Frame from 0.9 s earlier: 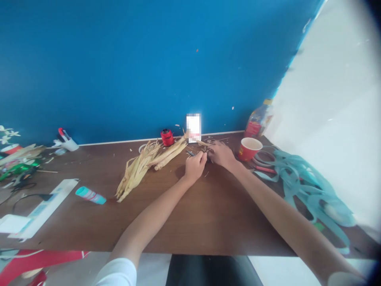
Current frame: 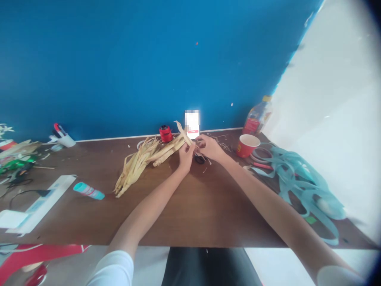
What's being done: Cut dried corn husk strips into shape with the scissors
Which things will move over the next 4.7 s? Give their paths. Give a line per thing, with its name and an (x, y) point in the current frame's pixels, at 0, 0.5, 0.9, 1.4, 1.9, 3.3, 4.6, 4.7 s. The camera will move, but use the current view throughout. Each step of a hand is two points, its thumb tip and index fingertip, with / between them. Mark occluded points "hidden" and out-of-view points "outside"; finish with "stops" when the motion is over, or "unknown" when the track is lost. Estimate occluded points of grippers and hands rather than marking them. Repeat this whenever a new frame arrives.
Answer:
black-handled scissors: (199, 157) (199, 157) (199, 157) (199, 157) (199, 157) (205, 144) (206, 160) (206, 160)
dried corn husk strip: (185, 136) (190, 140) (188, 138) (177, 142) (183, 133) (187, 144) (192, 144) (192, 143)
thin corn husk strand: hidden (201, 143) (210, 132) (216, 137) (226, 113) hidden hidden hidden
left hand: (194, 142)/(195, 147) (194, 143)/(195, 146) (189, 142)/(192, 146) (179, 144)/(182, 146) (187, 143)/(190, 145) (194, 146)/(185, 141) (194, 145)/(189, 144) (194, 145)/(189, 144)
right hand: (195, 149)/(195, 142) (203, 147)/(201, 145) (220, 136)/(217, 136) (223, 135)/(222, 136) (229, 129)/(229, 123) (204, 148)/(202, 141) (203, 163)/(202, 162) (203, 163)/(202, 162)

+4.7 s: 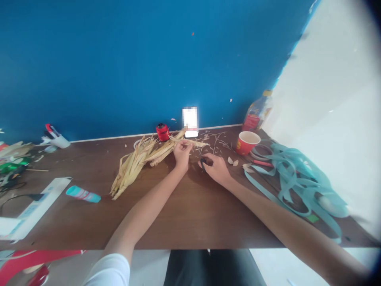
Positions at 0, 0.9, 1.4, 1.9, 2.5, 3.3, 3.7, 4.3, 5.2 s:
black-handled scissors: (205, 160) (205, 159) (204, 160) (204, 160) (208, 155) (213, 152) (216, 152) (217, 151) (205, 155)
dried corn husk strip: (190, 142) (194, 143) (195, 144) (196, 146) (188, 140) (199, 142) (209, 144) (210, 146) (185, 137)
left hand: (193, 144)/(187, 142) (196, 144)/(192, 142) (196, 146)/(193, 143) (194, 148)/(192, 144) (196, 146)/(188, 141) (205, 151)/(198, 149) (211, 159)/(206, 155) (209, 155)/(203, 153) (194, 143)/(191, 143)
right hand: (201, 162)/(201, 161) (201, 162)/(200, 159) (202, 162)/(200, 160) (203, 162)/(200, 161) (205, 158)/(204, 154) (207, 155)/(209, 149) (210, 154)/(212, 147) (212, 153)/(214, 146) (207, 161)/(204, 155)

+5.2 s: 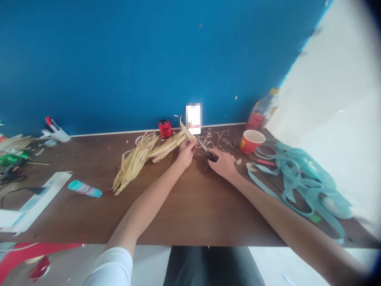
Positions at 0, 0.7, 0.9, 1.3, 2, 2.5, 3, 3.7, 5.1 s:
black-handled scissors: (208, 153) (207, 154) (207, 154) (210, 154) (213, 154) (213, 154) (213, 154) (214, 154) (219, 146)
dried corn husk strip: (188, 133) (188, 134) (188, 135) (191, 134) (197, 137) (198, 138) (200, 135) (199, 138) (198, 143)
right hand: (209, 158)/(207, 153) (208, 159)/(205, 153) (209, 159)/(205, 153) (211, 159)/(207, 154) (213, 159)/(210, 155) (214, 159)/(210, 155) (213, 159)/(210, 155) (214, 160)/(211, 155) (216, 149)/(216, 146)

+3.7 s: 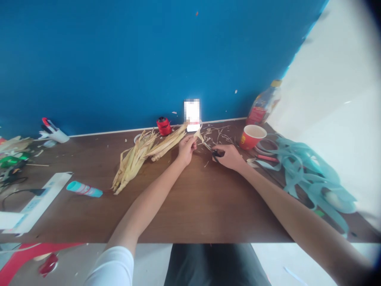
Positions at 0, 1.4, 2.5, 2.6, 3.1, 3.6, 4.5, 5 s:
black-handled scissors: (214, 151) (219, 143) (203, 144) (203, 145) (204, 146) (202, 147) (205, 147) (206, 147)
dried corn husk strip: (198, 135) (197, 141) (190, 136) stops
right hand: (214, 157)/(211, 153) (216, 146)/(216, 143) (203, 149)/(202, 145) (203, 150)/(202, 145) (204, 151)/(203, 147) stops

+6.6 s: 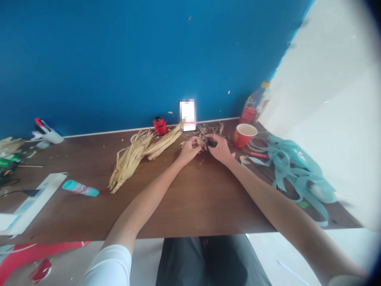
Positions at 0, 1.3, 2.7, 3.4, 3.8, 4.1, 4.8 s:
black-handled scissors: (208, 142) (196, 137) (194, 142) stops
dried corn husk strip: (201, 143) (184, 134) (180, 134) stops
left hand: (205, 146)/(203, 141) (190, 134)/(188, 136) (187, 132)/(185, 138) (187, 132)/(185, 136) (186, 133)/(184, 138) (186, 134)/(185, 138) (184, 131)/(183, 137)
right hand: (206, 145)/(204, 137) (194, 141)/(192, 136) (195, 147)/(192, 144) stops

